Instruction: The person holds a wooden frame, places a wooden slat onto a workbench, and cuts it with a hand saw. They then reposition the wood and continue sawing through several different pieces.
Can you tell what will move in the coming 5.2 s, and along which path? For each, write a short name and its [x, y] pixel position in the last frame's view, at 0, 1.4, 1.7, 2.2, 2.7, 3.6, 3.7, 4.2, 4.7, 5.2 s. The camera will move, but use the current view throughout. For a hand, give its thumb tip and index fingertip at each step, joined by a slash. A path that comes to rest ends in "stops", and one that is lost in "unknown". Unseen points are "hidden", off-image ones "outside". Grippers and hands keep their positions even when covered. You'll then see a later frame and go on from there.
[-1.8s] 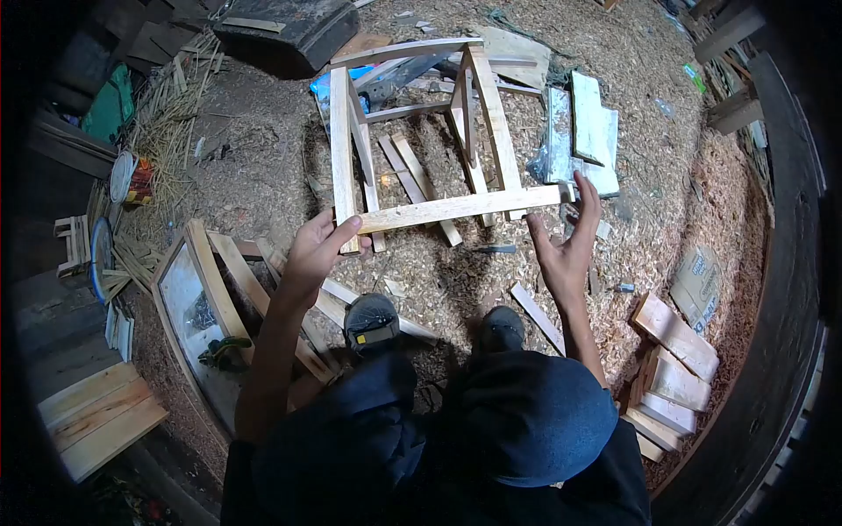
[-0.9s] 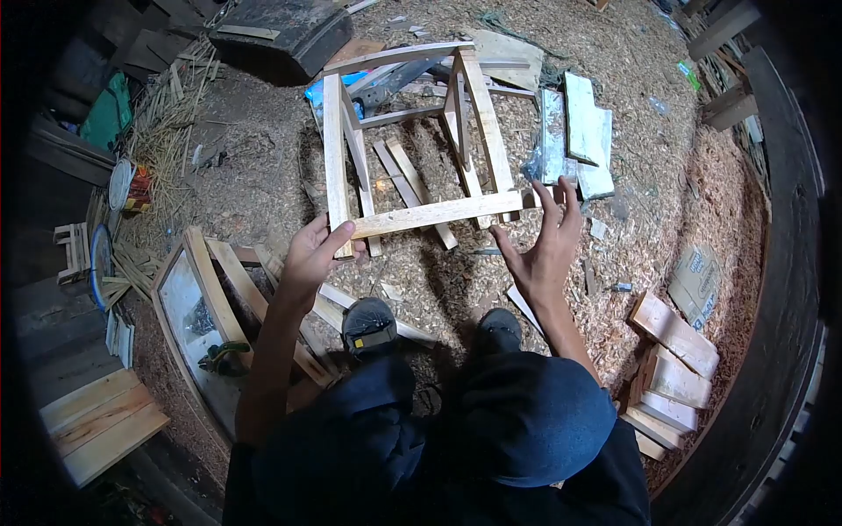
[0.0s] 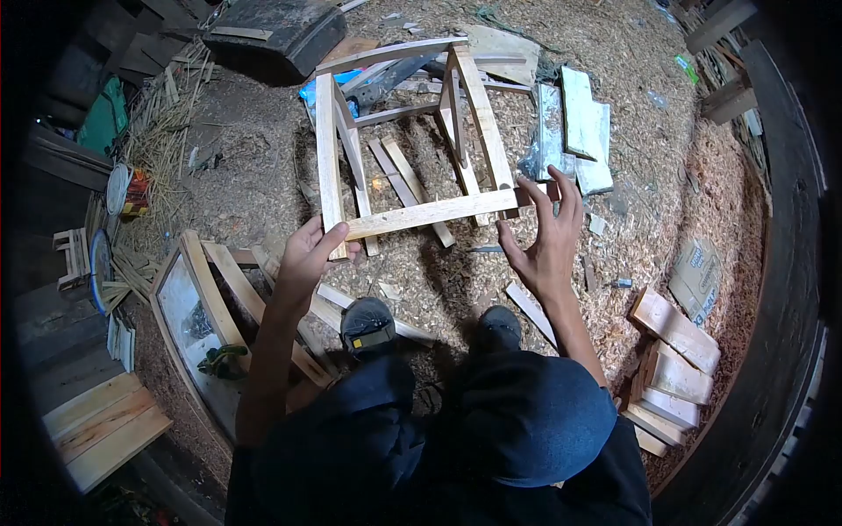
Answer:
left hand: [343, 224]/[350, 220] [350, 234]/[320, 194] [367, 234]/[342, 194] [478, 230]/[474, 193] [500, 220]/[504, 188] stops
right hand: [512, 224]/[526, 182] [524, 221]/[531, 185] [523, 218]/[530, 186] [525, 223]/[531, 186] [528, 219]/[539, 185] [521, 219]/[528, 185] [522, 219]/[528, 185] [523, 220]/[528, 185] [520, 218]/[525, 185] [527, 213]/[524, 184]

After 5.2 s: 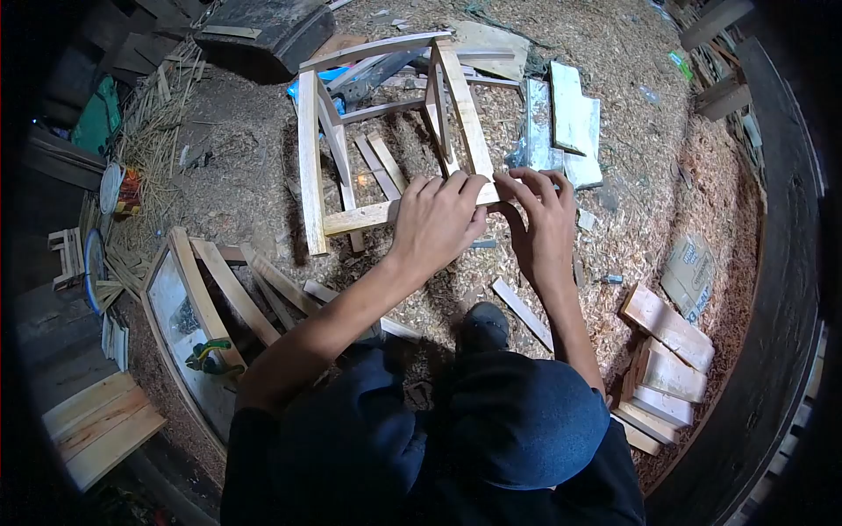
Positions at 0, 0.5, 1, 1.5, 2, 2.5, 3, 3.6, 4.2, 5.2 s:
pale wooden slat: [425, 206] [424, 208] [414, 198] [376, 140] hidden hidden hidden hidden hidden outside
left hand: [478, 209]/[477, 183] [492, 218]/[478, 190] [485, 208]/[468, 183] [461, 157]/[439, 126] unknown
right hand: [508, 206]/[503, 176] [518, 212]/[515, 181] [509, 202]/[503, 168] [500, 142]/[502, 100] unknown

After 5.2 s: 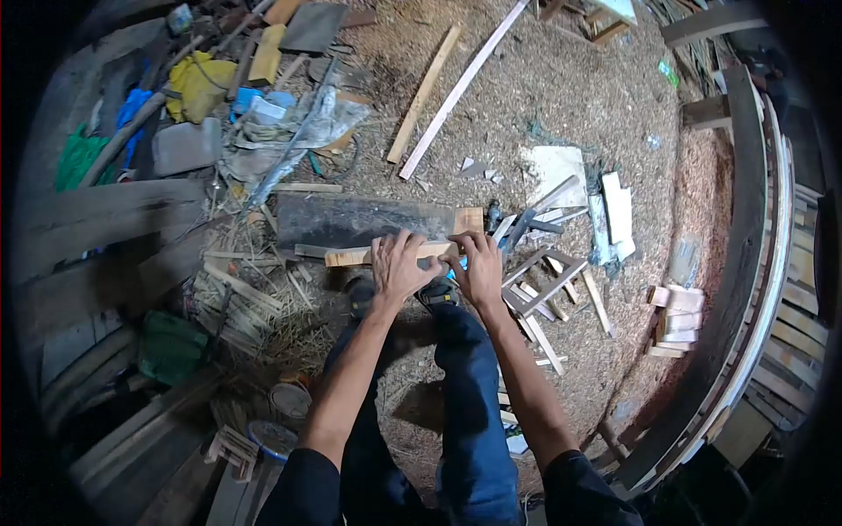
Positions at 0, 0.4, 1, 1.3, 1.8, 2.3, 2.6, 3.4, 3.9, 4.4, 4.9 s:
pale wooden slat: [395, 252] [401, 219] [403, 213] [403, 213] [400, 212] [398, 212] [398, 213] [397, 213] [398, 212] stops
left hand: [431, 258]/[421, 243] [423, 222]/[419, 211] [428, 226]/[422, 214] [428, 226]/[421, 214] [424, 224]/[420, 213] [422, 223]/[417, 212] [422, 223]/[419, 211] [420, 226]/[419, 211] [421, 225]/[419, 213] [422, 228]/[422, 211] [464, 259]/[470, 243]
right hand: [446, 259]/[456, 240] [435, 223]/[443, 209] [435, 228]/[446, 217] [436, 226]/[446, 216] [433, 226]/[439, 214] [432, 225]/[438, 214] [433, 224]/[439, 213] [427, 225]/[439, 216] [428, 227]/[438, 216] [433, 229]/[441, 215] [475, 250]/[486, 239]

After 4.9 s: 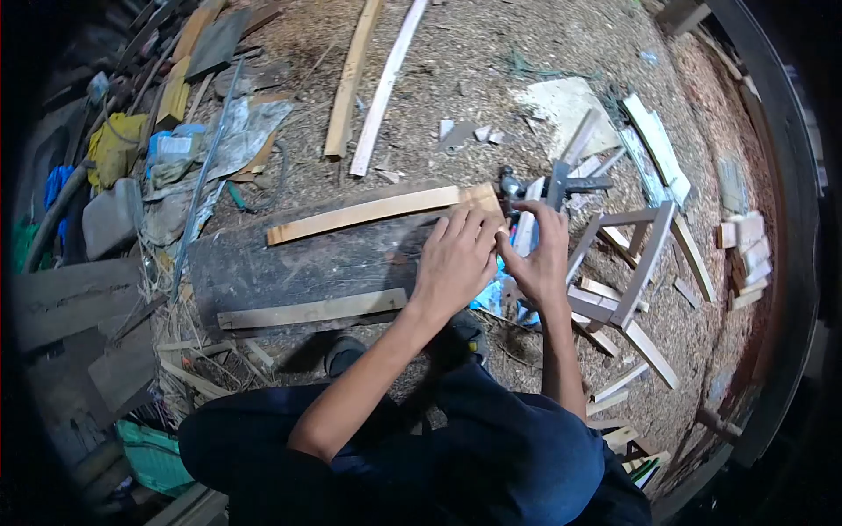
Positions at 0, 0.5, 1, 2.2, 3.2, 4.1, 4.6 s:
pale wooden slat: [362, 213] [362, 213] [362, 213] [362, 213] [373, 214] [376, 211] [381, 208]
hand saw with dark handle: [554, 208] [550, 228] [551, 226] [428, 218] [427, 217] [408, 201] [431, 231]
left hand: [491, 258]/[493, 222] [519, 271]/[521, 253] [517, 272]/[519, 260] [390, 221]/[379, 198] [389, 197]/[383, 192] [383, 180]/[382, 194] [385, 184]/[380, 197]
right hand: [506, 236]/[521, 206] [543, 273]/[554, 262] [525, 277]/[546, 264] [452, 295]/[461, 274] [450, 284]/[460, 269] [420, 255]/[427, 239] [444, 298]/[453, 288]

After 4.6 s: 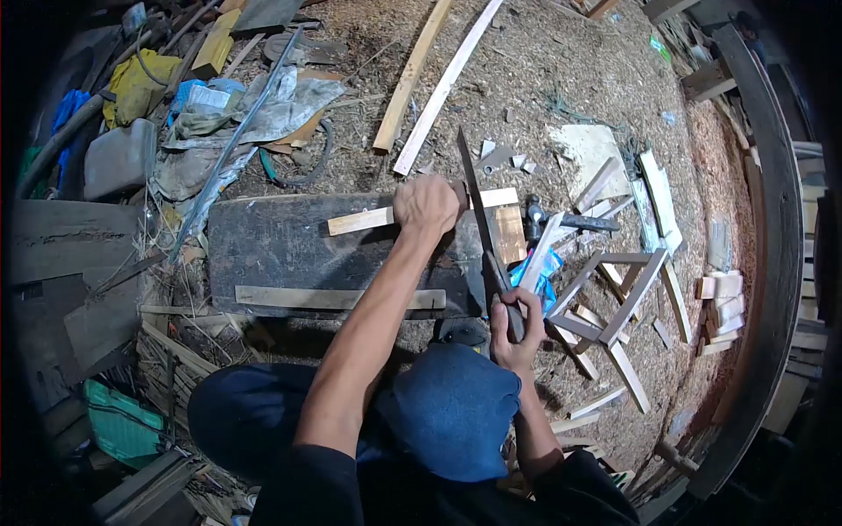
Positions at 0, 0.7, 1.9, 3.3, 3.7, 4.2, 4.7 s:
hand saw with dark handle: [487, 243] [487, 244] [496, 250] [501, 285] [504, 272] [493, 207] [505, 269]
right hand: [495, 304]/[505, 296] [500, 305]/[510, 292] [508, 312]/[517, 289] [497, 343]/[508, 345] [506, 331]/[515, 320] [499, 255]/[507, 254] [504, 325]/[513, 316]

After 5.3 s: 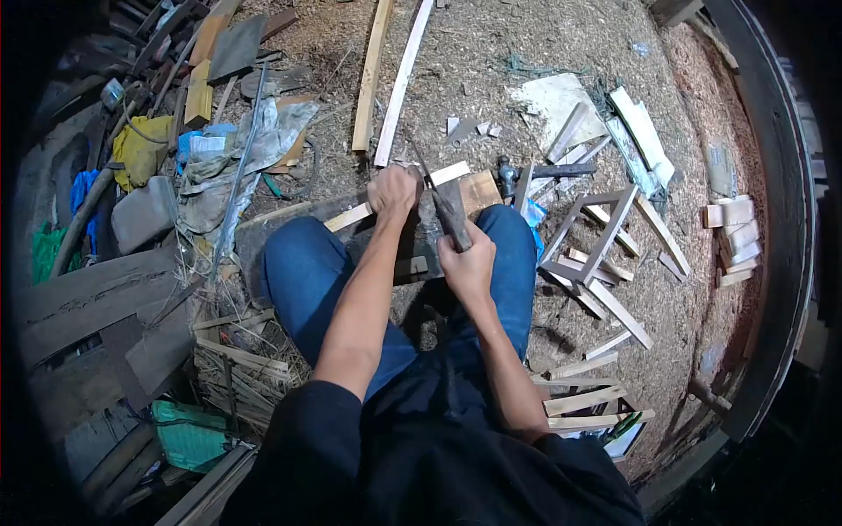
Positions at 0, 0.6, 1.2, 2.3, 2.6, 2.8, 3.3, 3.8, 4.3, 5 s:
hand saw with dark handle: [438, 199] [448, 241] [446, 220] [456, 244] [450, 238] [449, 239] [448, 235] [444, 235] [446, 226] [452, 215]
left hand: [413, 167]/[403, 182] [409, 170]/[401, 184] [408, 167]/[400, 183] [407, 181]/[402, 177] [409, 201]/[408, 184] [412, 204]/[411, 186] [421, 210]/[414, 194] [408, 191]/[403, 185] [409, 178]/[402, 188] [401, 180]/[395, 180]
right hand: [447, 245]/[456, 242] [456, 282]/[463, 275] [450, 269]/[457, 260] [466, 287]/[476, 288] [461, 286]/[470, 285] [459, 286]/[470, 291] [460, 282]/[470, 286] [453, 279]/[460, 277] [457, 273]/[465, 276] [452, 275]/[466, 274]

